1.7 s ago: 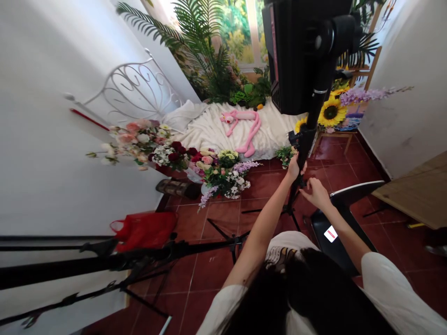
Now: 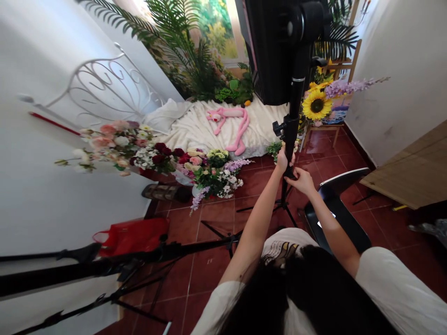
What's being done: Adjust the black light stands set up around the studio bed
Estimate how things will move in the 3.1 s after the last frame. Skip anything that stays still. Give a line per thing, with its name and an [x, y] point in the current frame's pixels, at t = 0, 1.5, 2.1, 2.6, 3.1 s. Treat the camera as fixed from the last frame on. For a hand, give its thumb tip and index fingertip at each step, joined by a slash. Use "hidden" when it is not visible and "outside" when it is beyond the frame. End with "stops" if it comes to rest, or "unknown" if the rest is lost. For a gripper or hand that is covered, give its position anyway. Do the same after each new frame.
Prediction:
left hand: [284, 141]/[294, 154] [284, 142]/[293, 154] [285, 140]/[294, 154] [285, 139]/[292, 157] [267, 194]/[271, 195]
right hand: [286, 177]/[297, 178] [288, 170]/[297, 183] [290, 170]/[295, 183] [290, 169]/[295, 185] [288, 176]/[287, 190]

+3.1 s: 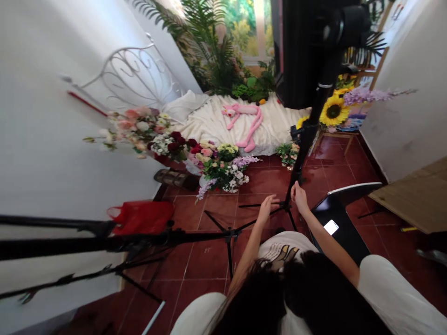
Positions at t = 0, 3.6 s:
black light stand with hanging cable: [129, 243] [103, 230]
left hand: [273, 195]/[277, 196] [135, 237]/[156, 234]
right hand: [297, 181]/[294, 194] [32, 264]/[80, 244]

